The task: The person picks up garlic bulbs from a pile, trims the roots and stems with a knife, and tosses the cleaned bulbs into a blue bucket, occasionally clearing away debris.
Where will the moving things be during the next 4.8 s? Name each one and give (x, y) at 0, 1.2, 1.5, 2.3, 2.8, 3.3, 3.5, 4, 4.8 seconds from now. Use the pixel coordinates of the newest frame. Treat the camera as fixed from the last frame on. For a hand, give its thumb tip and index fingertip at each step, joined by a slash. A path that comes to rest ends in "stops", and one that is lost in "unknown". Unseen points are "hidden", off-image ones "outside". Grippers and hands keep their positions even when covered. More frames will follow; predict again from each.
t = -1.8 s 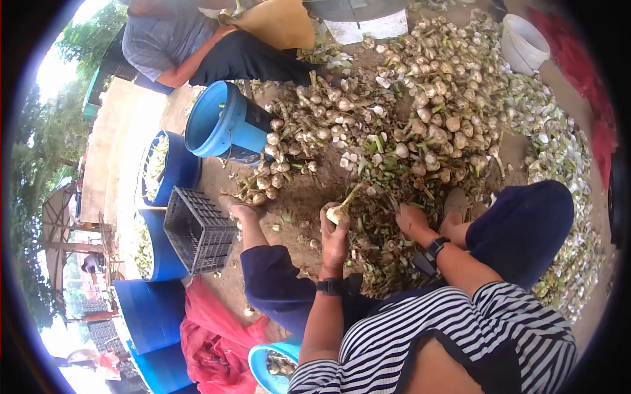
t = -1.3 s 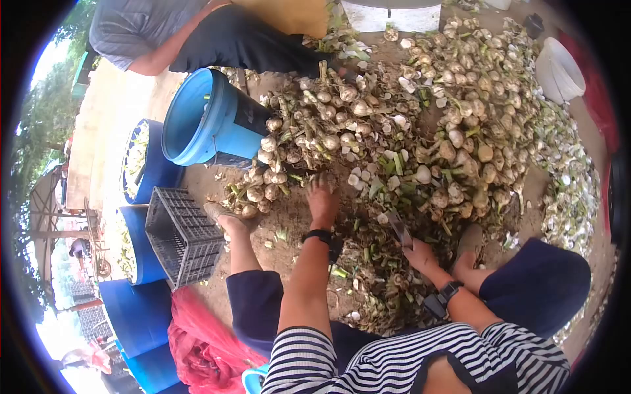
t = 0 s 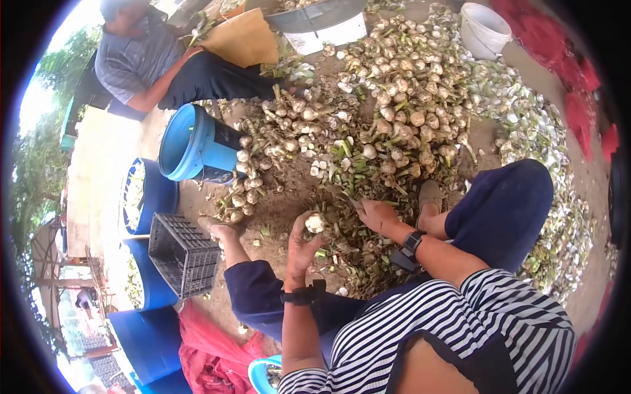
knife: (353, 203) (358, 202) (351, 192) (369, 203) (323, 194) (357, 197) (357, 198) (344, 190) (355, 201)
garlic bulb: hidden hidden (309, 184) (330, 225) (309, 228) hidden hidden hidden hidden
garlic bulb: hidden hidden hidden hidden hidden hidden hidden (311, 190) (315, 226)
left hand: (330, 234)/(318, 213) (268, 183)/(267, 178) (313, 187)/(302, 183) (341, 235)/(331, 216) (311, 227)/(307, 219) (309, 168)/(288, 158) (281, 176)/(269, 167) (318, 194)/(311, 184) (326, 237)/(312, 219)
right hand: (361, 211)/(364, 209) (361, 213)/(367, 215) (355, 206)/(359, 204) (364, 208)/(369, 204) (341, 202)/(343, 197) (363, 210)/(366, 209) (362, 210)/(367, 210) (353, 203)/(357, 201) (357, 206)/(361, 202)

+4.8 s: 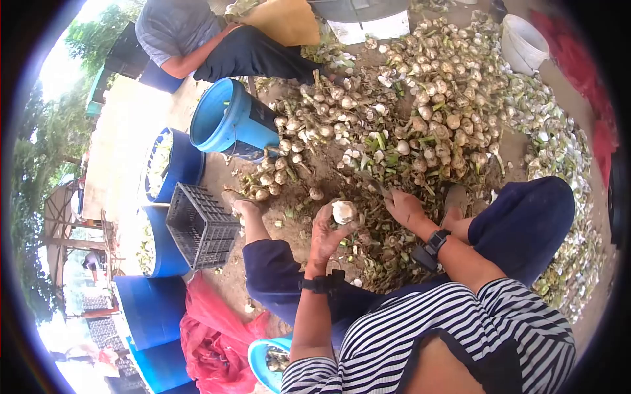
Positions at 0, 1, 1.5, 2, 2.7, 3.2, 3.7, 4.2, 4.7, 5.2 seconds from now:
knife: (385, 193) (389, 192) (361, 184) (362, 208) (360, 186) (377, 188) (383, 188) (351, 193) (391, 197) (359, 182)
garlic bulb: (315, 193) (312, 191) (348, 187) (353, 211) (334, 208) hidden hidden hidden hidden hidden
garlic bulb: hidden hidden hidden hidden hidden hidden (322, 157) (347, 197) (356, 203) (338, 204)
left hand: (354, 224)/(342, 204) (323, 193)/(304, 187) (355, 188)/(353, 183) (362, 212)/(359, 207) (338, 213)/(333, 200) (293, 75)/(279, 69) (328, 159)/(320, 156) (361, 199)/(359, 197) (364, 214)/(356, 193) (344, 200)/(342, 197)
right hand: (386, 199)/(391, 195) (392, 206)/(394, 205) (371, 194)/(375, 189) (381, 210)/(380, 202) (374, 200)/(376, 195) (378, 206)/(381, 206) (384, 200)/(388, 200) (369, 198)/(372, 193) (395, 206)/(400, 206) (375, 196)/(376, 190)

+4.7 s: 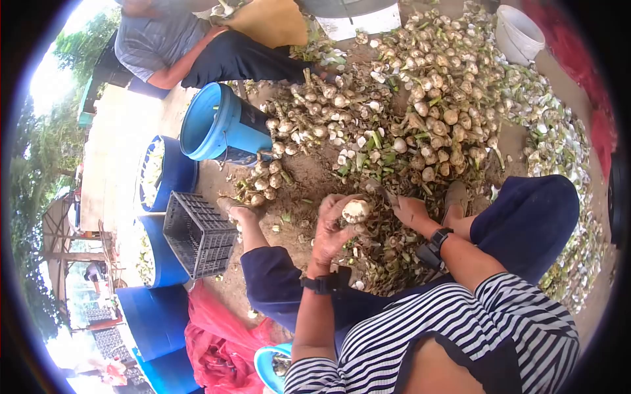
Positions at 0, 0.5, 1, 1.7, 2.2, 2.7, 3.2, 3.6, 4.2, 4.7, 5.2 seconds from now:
knife: (389, 198) (356, 186) (378, 196) (383, 193) (344, 205) (399, 196) (349, 187) (380, 198) (384, 188) (357, 181) (392, 197)
garlic bulb: (355, 211) (336, 211) hidden hidden hidden hidden hidden hidden hidden hidden hidden
garlic bulb: hidden hidden hidden (313, 187) (341, 206) (359, 229) (337, 225) (269, 84) hidden hidden hidden
garlic bulb: hidden hidden hidden hidden (287, 174) (287, 174) (287, 174) (290, 178) (294, 181) (348, 195) (356, 212)
left hand: (364, 223)/(354, 200) (342, 207)/(340, 203) (327, 166)/(304, 155) (314, 191)/(308, 183) (349, 209)/(343, 201) (367, 245)/(360, 213) (334, 221)/(329, 216) (257, 104)/(266, 87) (295, 178)/(291, 169) (352, 191)/(352, 187) (365, 225)/(360, 209)
right hand: (394, 207)/(399, 207) (374, 200)/(375, 193) (385, 211)/(389, 209) (386, 206)/(391, 205) (363, 209)/(365, 203) (401, 205)/(406, 203) (362, 198)/(363, 192) (389, 214)/(391, 216) (386, 203)/(390, 202) (372, 194)/(374, 186) (395, 206)/(398, 204)

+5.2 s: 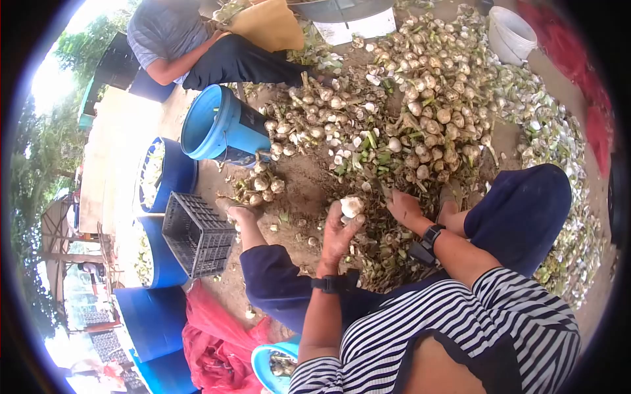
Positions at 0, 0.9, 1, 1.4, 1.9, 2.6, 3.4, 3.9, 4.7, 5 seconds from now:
knife: (386, 193) (373, 196) (373, 196) (373, 194) (339, 201) (358, 183) (372, 189) (370, 190) (348, 207) (347, 198)
garlic bulb: (277, 185) (277, 185) (277, 185) (277, 176) (339, 198) (321, 213) hidden hidden hidden hidden
garlic bulb: hidden hidden hidden hidden hidden hidden hidden (294, 185) (345, 208) (355, 232)
left hand: (360, 216)/(354, 201) (337, 177)/(322, 160) (301, 182)/(292, 167) (293, 182)/(288, 178) (347, 203)/(344, 196) (330, 220)/(319, 206) (272, 138)/(252, 130) (300, 188)/(287, 178) (355, 210)/(352, 206) (356, 246)/(350, 217)
right hand: (390, 202)/(393, 200) (380, 211)/(384, 209) (377, 211)/(381, 207) (376, 205)/(380, 206) (360, 204)/(361, 199) (370, 198)/(373, 193) (375, 204)/(380, 203) (372, 205)/(379, 204) (367, 212)/(366, 203) (394, 207)/(398, 207)

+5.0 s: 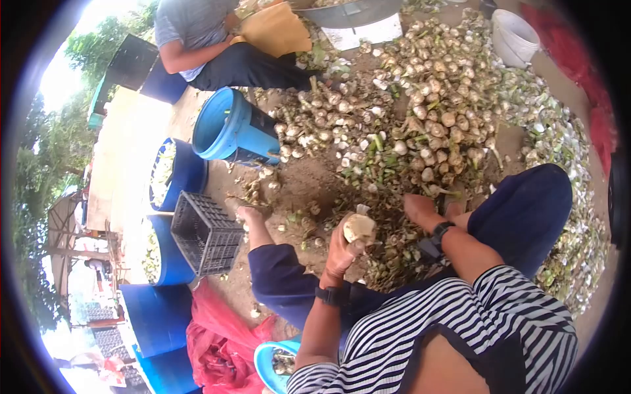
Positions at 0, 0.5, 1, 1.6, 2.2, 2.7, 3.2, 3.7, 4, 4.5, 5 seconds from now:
knife: (352, 197) (348, 177) (380, 188) (374, 177) (364, 176) (351, 176) (379, 196) (393, 188) (380, 180) (344, 204) (389, 190)
garlic bulb: (359, 229) (329, 218) hidden hidden hidden hidden hidden hidden hidden hidden hidden
garlic bulb: hidden hidden hidden (327, 177) (352, 208) (330, 217) (298, 85) hidden hidden hidden hidden
garlic bulb: hidden hidden hidden hidden hidden hidden hidden hidden (319, 212) (344, 202) (357, 206)
left hand: (359, 241)/(354, 215) (330, 215)/(330, 210) (303, 97)/(297, 87) (326, 179)/(326, 174) (364, 213)/(358, 202) (331, 214)/(329, 208) (291, 97)/(300, 87) (325, 226)/(312, 221) (329, 214)/(325, 209) (355, 206)/(353, 203) (369, 226)/(354, 194)
right hand: (399, 208)/(403, 208) (358, 189)/(363, 182) (384, 205)/(389, 208) (378, 190)/(380, 193) (382, 200)/(384, 195) (365, 190)/(369, 183) (386, 210)/(391, 215) (395, 198)/(404, 203) (380, 194)/(385, 194) (366, 208)/(366, 200) (391, 197)/(396, 194)

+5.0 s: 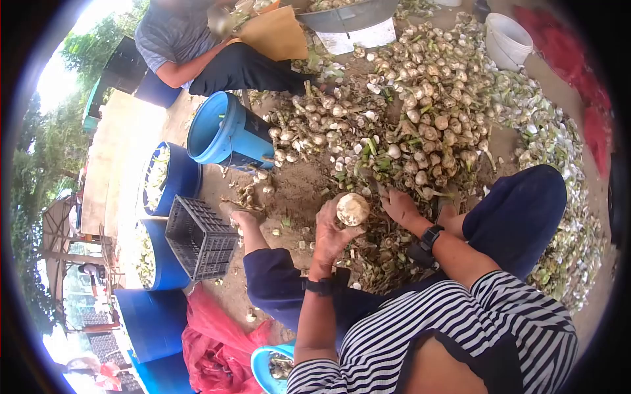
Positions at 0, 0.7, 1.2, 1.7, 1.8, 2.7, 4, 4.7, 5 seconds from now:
knife: (384, 193) (386, 204) (377, 182) (372, 171) (375, 169) (359, 177) (314, 184) (309, 182) (306, 182)
garlic bulb: (352, 209) (332, 201) hidden hidden hidden hidden hidden hidden hidden
left hand: (364, 228)/(348, 197) (324, 189)/(333, 187) (309, 123)/(301, 109) (338, 336)/(339, 331) (347, 331)/(349, 326) (312, 286)/(322, 286) (286, 206)/(285, 198) (289, 215)/(287, 199) (276, 205)/(275, 195)
right hand: (385, 200)/(390, 197) (390, 213)/(396, 215) (385, 198)/(386, 202) (373, 191)/(378, 192) (378, 191)/(384, 192) (356, 191)/(361, 193) (319, 198)/(327, 194) (342, 196)/(347, 194) (315, 194)/(322, 193)

